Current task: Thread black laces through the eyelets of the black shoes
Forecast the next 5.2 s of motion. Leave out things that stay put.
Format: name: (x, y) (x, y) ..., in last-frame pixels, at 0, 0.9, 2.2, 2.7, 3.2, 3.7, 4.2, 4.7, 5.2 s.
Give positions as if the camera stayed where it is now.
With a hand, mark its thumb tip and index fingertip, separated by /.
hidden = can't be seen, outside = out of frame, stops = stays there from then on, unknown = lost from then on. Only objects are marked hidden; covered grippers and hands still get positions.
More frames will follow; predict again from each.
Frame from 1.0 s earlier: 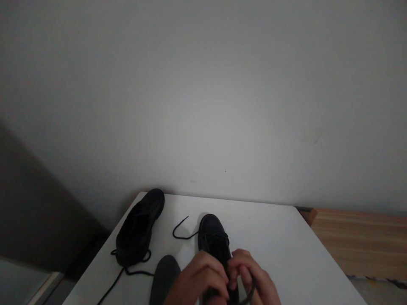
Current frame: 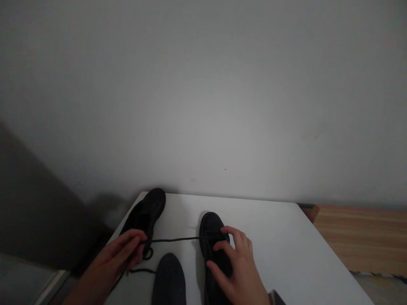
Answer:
black shoe: (216, 257) (212, 253) (213, 254) (212, 255) (212, 255) (212, 257) (215, 269) stops
black shoelace: (191, 238) (196, 235) (195, 235) (196, 234) (202, 236) (203, 240) (240, 269) (201, 256) (190, 250)
left hand: (140, 241)/(139, 237) (199, 241)/(190, 234) (198, 242)/(193, 234) (203, 241)/(198, 230) (204, 241)/(199, 233) (203, 243)/(197, 230) (233, 276)/(242, 267) (193, 257)/(200, 263) (181, 252)/(191, 260)
right hand: (213, 262)/(215, 253) (212, 254)/(208, 251) (213, 254)/(208, 251) (215, 247)/(208, 241) (215, 245)/(206, 243) (221, 243)/(215, 243) (253, 270)/(254, 282) unknown

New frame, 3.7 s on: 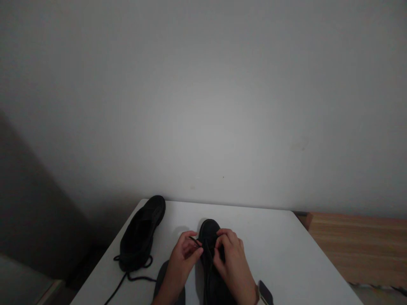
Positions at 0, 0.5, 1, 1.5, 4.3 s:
black shoelace: (203, 246) (239, 266) (205, 253) (194, 248) (222, 261)
left hand: (204, 248)/(197, 236) (233, 273)/(241, 264) (197, 254)/(203, 260) (187, 250)/(194, 259) (185, 256)/(187, 257)
right hand: (221, 249)/(215, 248) (251, 266)/(251, 275) unknown

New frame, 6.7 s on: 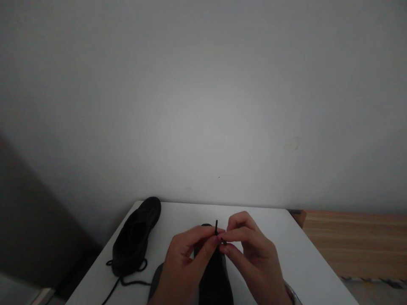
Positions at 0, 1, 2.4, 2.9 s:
black shoelace: (219, 240) (225, 241) (212, 254) (213, 249)
left hand: (221, 236)/(228, 239) (223, 238)/(229, 246) (200, 268)/(196, 265) (188, 254)/(189, 261)
right hand: (220, 244)/(220, 244) (238, 223)/(218, 220) (224, 267)/(225, 260) (241, 258)/(235, 257)

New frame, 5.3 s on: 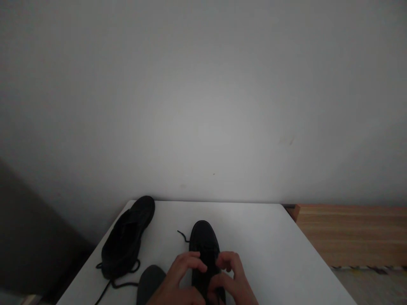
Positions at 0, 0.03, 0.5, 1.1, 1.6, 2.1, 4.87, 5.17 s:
black shoelace: (204, 249) (204, 249) (202, 248) (185, 245) (185, 247) (188, 250) (196, 259) (206, 261)
left hand: (198, 300)/(204, 297) (198, 300)/(204, 297) (174, 244)/(180, 246) (185, 256)/(183, 255) (188, 255)/(187, 256) (195, 257)/(191, 256) (194, 263)/(202, 253) (208, 267)/(213, 250)
right hand: (215, 288)/(210, 286) (215, 288)/(211, 291) (238, 260)/(238, 249) (201, 271)/(198, 267) stops

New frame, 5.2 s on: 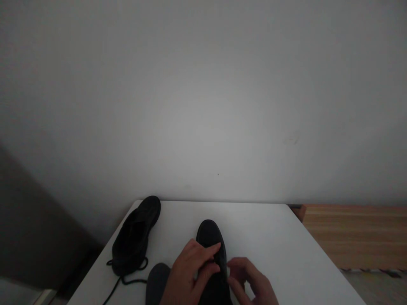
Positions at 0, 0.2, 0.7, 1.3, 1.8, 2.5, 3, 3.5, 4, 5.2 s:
black shoelace: (214, 258) (225, 261) (228, 251) (227, 254) (224, 255) (214, 259) (214, 261) (216, 260) (215, 257) (212, 256)
left hand: (216, 264)/(221, 247) (222, 267)/(228, 252) (236, 283)/(229, 285) (210, 270)/(218, 270) (210, 266)/(220, 266) (200, 278)/(203, 284) (203, 289)/(210, 291) (199, 281)/(213, 281) (212, 275)/(213, 281) (214, 303)/(209, 301)

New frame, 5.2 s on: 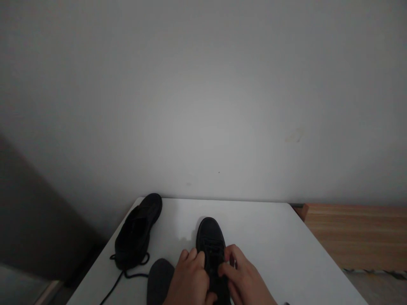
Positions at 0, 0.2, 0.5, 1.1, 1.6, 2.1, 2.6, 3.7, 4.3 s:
black shoelace: (212, 253) (211, 253) (203, 251) (200, 248) (201, 251) (206, 252) (205, 253) (212, 253) (215, 254)
left hand: (213, 299)/(209, 297) (209, 290)/(211, 293) (193, 249)/(192, 264) (198, 256)/(199, 255) (199, 259)/(201, 263) (202, 259)/(203, 262) (202, 260)/(201, 262) (207, 263)/(214, 262) (204, 266)/(212, 268)
right hand: (234, 286)/(219, 282) (234, 284)/(219, 281) (238, 288)/(218, 280) (208, 269)/(205, 269) (209, 269)/(206, 268) (213, 262)/(206, 262) (213, 264)/(205, 265) (222, 272)/(213, 267) (225, 258)/(221, 264)

